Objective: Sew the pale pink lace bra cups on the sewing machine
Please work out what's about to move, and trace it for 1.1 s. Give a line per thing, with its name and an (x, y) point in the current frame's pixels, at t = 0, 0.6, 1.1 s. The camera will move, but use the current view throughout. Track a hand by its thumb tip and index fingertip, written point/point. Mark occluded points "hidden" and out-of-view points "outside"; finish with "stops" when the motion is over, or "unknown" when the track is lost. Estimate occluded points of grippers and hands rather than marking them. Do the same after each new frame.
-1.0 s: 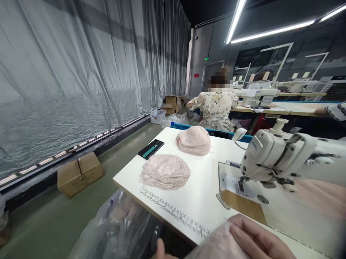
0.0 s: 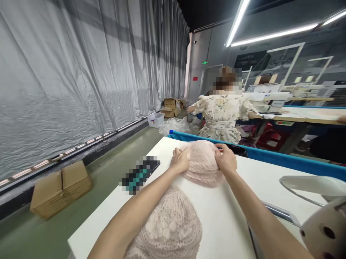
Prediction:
left hand: (193, 155)/(189, 149) (176, 243)/(181, 250) (168, 222)/(169, 228)
right hand: (214, 147)/(218, 146) (194, 236)/(190, 244) (189, 237)/(184, 230)

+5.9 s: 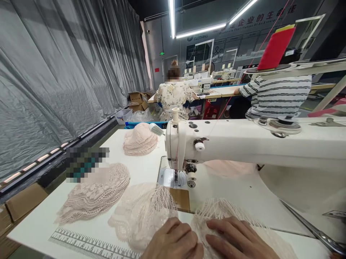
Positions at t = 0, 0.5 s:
left hand: (196, 238)/(197, 248) (201, 246)/(204, 252)

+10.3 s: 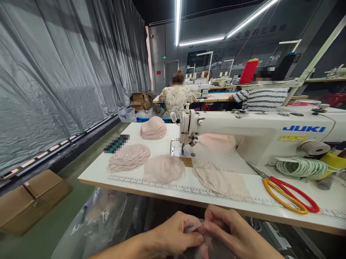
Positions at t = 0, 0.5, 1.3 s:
sheer pink mesh piece: (196, 236) outside (200, 242)
left hand: (211, 242)/(207, 254) outside (204, 246)/(202, 248)
right hand: (198, 217)/(212, 232) outside/(191, 257) (200, 228)/(204, 238)

